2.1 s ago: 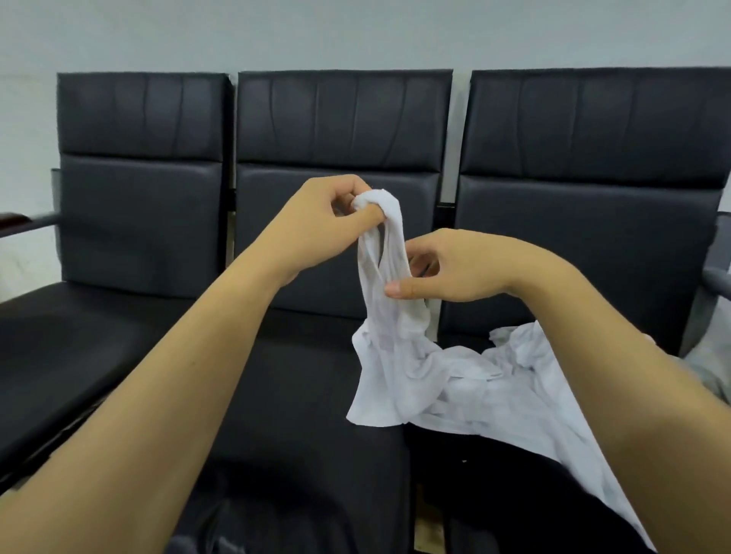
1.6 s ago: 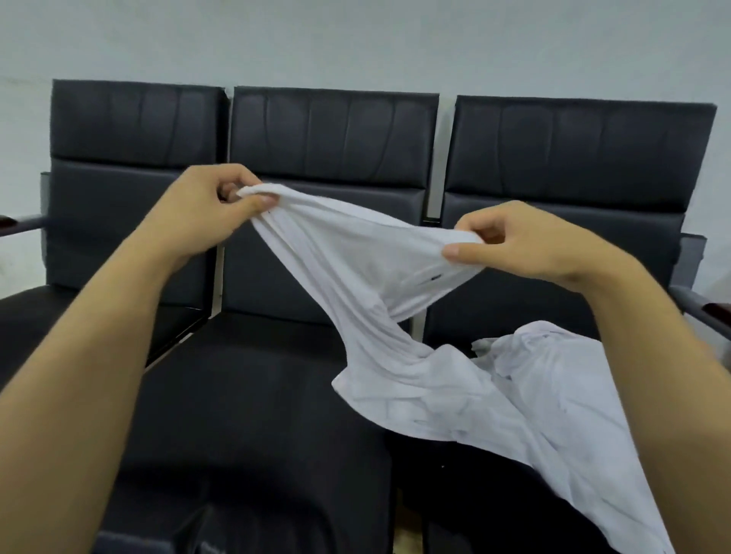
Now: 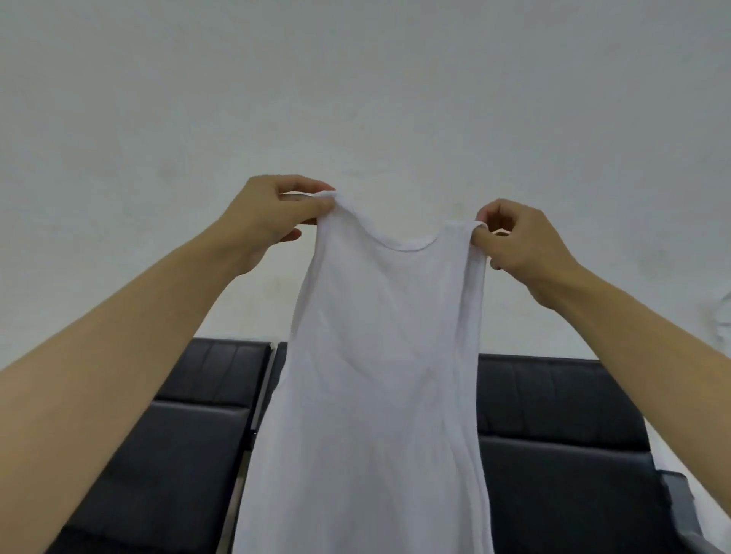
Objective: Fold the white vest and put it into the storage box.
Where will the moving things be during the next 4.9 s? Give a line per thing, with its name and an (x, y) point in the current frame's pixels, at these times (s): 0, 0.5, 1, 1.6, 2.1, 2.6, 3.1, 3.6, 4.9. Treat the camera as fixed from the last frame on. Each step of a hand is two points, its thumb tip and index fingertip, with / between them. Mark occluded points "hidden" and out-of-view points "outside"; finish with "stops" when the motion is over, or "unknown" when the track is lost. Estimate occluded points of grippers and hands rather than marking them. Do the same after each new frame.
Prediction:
white vest: (377, 423) outside outside outside outside outside outside outside outside
left hand: (332, 200)/(333, 194) (338, 369)/(342, 374) (350, 467)/(351, 465) (377, 471)/(380, 463) (402, 472)/(405, 450) (406, 529)/(382, 509) outside outside outside
right hand: (470, 225)/(473, 232) (452, 360)/(445, 372) (427, 486)/(417, 469) (414, 495)/(406, 499) (408, 474)/(407, 461) (409, 473)/(417, 482) (417, 505)/(427, 506) (399, 508)/(413, 514) (430, 488)/(442, 490)

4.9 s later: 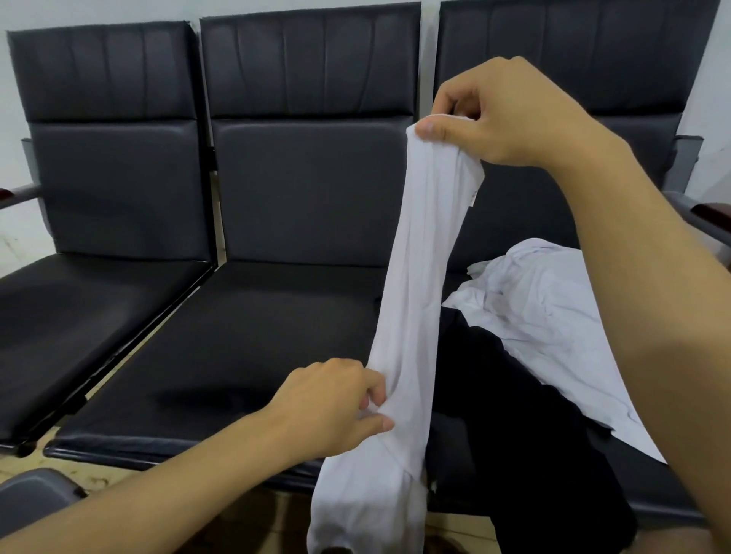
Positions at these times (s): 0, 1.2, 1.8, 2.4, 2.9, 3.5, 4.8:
white vest: (402, 371) (388, 364) (367, 341) (366, 360) (363, 236) (336, 169) (339, 203)
left hand: (399, 420)/(384, 399) (342, 392)/(327, 397) (312, 351)/(322, 327) (316, 356)/(376, 336) (266, 137)/(351, 68) (267, 87)/(318, 39) (263, 132)/(295, 75)
right hand: (418, 125)/(434, 132) (430, 140)/(445, 148) (453, 85)/(466, 88) (403, 145)/(416, 153) (391, 107)/(397, 121) (407, 175)/(408, 171) (404, 99)/(394, 56)

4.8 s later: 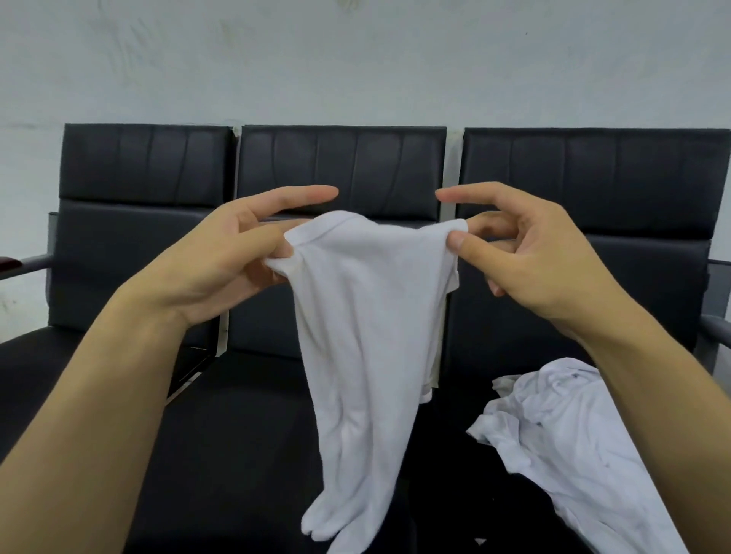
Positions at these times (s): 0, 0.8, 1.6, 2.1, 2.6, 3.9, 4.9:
white vest: (371, 337) (372, 330) (354, 346) (360, 287) (362, 456) (354, 443) (358, 459)
left hand: (294, 254)/(336, 200) (268, 233)/(312, 190) (273, 223)/(286, 197) (282, 161)/(283, 146) (265, 449)/(279, 437) (324, 401)/(324, 380) (303, 484)/(310, 479)
right hand: (453, 233)/(444, 191) (478, 205)/(461, 195) (440, 244)/(419, 213) (438, 171)/(426, 165) (448, 435)/(439, 438) (399, 382)/(392, 373) (411, 449)/(411, 452)

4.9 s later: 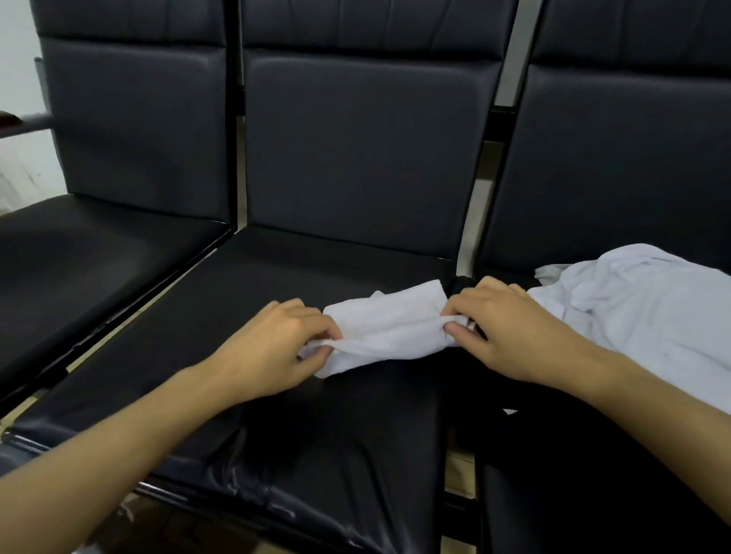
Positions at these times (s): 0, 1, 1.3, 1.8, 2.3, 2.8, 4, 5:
white vest: (386, 329) (376, 331) (318, 357) outside outside outside outside hidden
left hand: (327, 347)/(335, 344) (344, 335)/(331, 327) (260, 355)/(264, 335) outside outside outside outside (442, 343)/(439, 318)
right hand: (445, 323)/(444, 327) (411, 286)/(408, 293) (372, 335)/(366, 339) (81, 520)/(83, 515) outside outside outside (658, 358)/(629, 344)

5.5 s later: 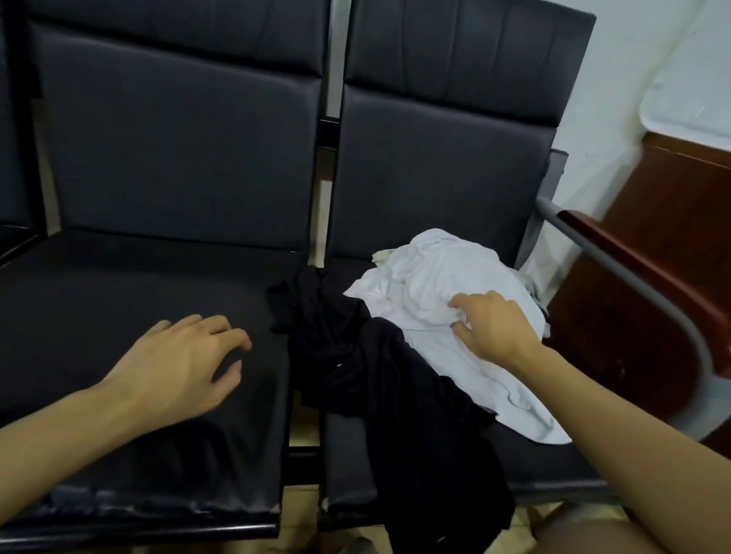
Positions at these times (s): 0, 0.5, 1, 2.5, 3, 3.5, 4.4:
white vest: (457, 314) (412, 370) (367, 323) (240, 231) (268, 221) outside hidden
left hand: (240, 366)/(248, 347) (340, 324)/(324, 308) (246, 285)/(248, 299) (191, 12)/outside outside unknown
right hand: (452, 317)/(452, 300) (327, 284)/(343, 302) (373, 330)/(385, 326) (248, 284)/(235, 259) (317, 169)/(315, 151) outside unknown

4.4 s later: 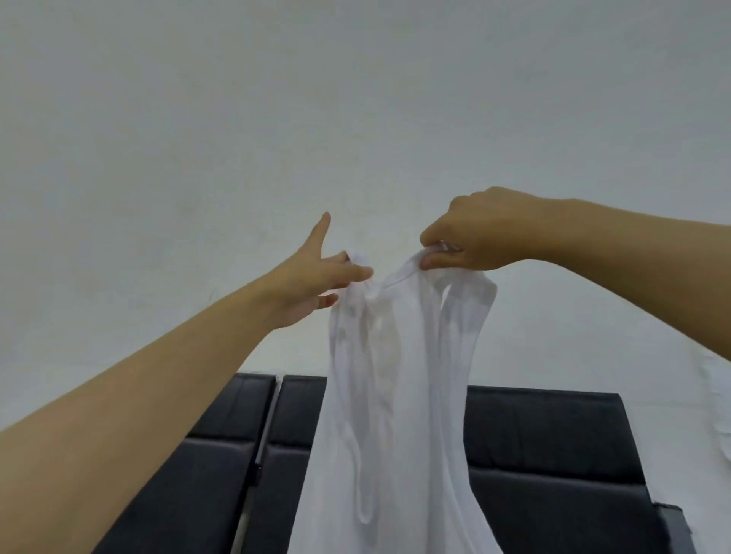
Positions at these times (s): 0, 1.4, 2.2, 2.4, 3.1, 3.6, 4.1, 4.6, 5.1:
white vest: (394, 445) (482, 467) (425, 404) (433, 398) (429, 454) (416, 484) (436, 491) (427, 502) (430, 505)
left hand: (370, 277)/(330, 216) (445, 364)/(455, 359) (360, 231)/(356, 251) (348, 226)/(355, 249) (359, 293)/(353, 304) (417, 327)/(416, 325) (427, 321)/(429, 324) (436, 334)/(429, 328) (425, 348)/(431, 328)
right hand: (417, 260)/(456, 252) (474, 272)/(514, 262) (525, 240)/(530, 250) (533, 219)/(505, 235) (502, 289)/(507, 297) (447, 334)/(435, 322) (435, 331)/(428, 313) (426, 340)/(420, 321) (424, 341)/(422, 325)

